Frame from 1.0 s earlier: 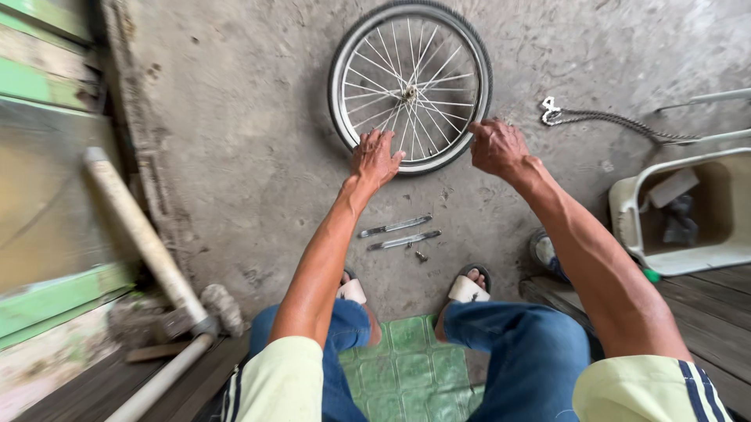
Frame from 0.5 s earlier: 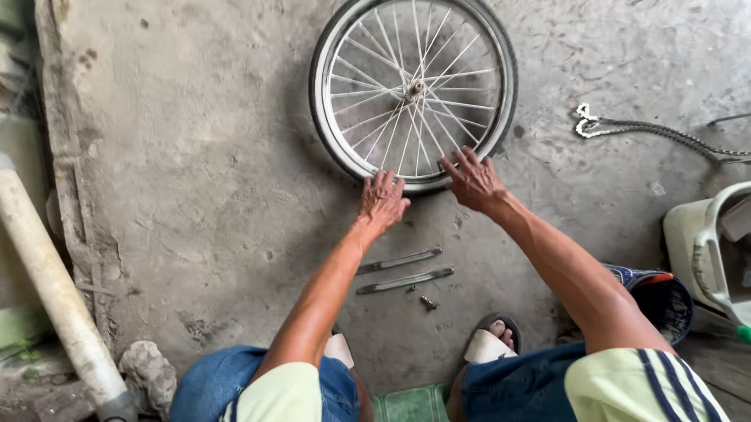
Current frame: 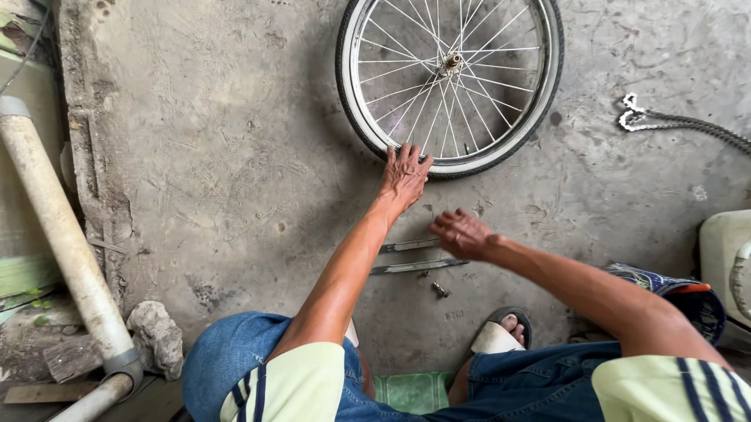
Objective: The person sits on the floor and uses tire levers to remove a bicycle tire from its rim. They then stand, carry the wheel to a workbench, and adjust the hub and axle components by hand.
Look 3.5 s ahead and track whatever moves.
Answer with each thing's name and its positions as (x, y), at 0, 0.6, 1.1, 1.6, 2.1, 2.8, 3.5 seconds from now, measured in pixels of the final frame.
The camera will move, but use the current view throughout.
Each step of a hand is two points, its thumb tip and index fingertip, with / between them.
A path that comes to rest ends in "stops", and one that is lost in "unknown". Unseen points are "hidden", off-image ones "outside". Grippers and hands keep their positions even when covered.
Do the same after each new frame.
metal tire lever: (408, 245) (421, 229) (443, 227) stops
green-handled brush: hidden hidden hidden hidden hidden (447, 151) (460, 159)
left hand: (426, 178)/(429, 154) (426, 182)/(428, 151) (438, 171)/(426, 151) (430, 176)/(425, 153) (426, 157)/(423, 133) (374, 131)/(360, 136) (401, 144)/(382, 149)
right hand: (438, 241)/(433, 226) (453, 238)/(447, 229) (667, 247)/(681, 260) (637, 284)/(649, 301) (651, 293)/(655, 306) (450, 156)/(445, 150) (461, 161)/(457, 159)

